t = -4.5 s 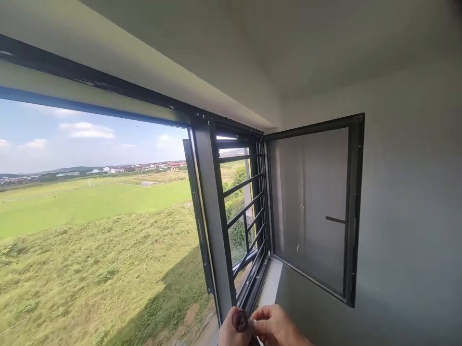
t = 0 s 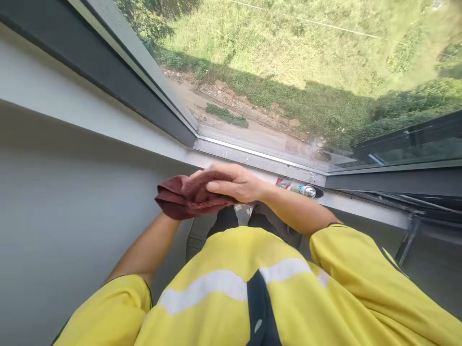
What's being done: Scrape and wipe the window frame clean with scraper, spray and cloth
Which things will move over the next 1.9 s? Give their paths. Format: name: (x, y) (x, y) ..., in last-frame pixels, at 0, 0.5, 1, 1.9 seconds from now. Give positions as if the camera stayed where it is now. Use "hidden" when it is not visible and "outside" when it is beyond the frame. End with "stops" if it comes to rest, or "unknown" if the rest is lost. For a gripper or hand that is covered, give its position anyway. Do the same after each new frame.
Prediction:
maroon cloth: (192, 194) (191, 220) (191, 232) (177, 229)
small grey metal tool: (287, 184) hidden hidden (254, 177)

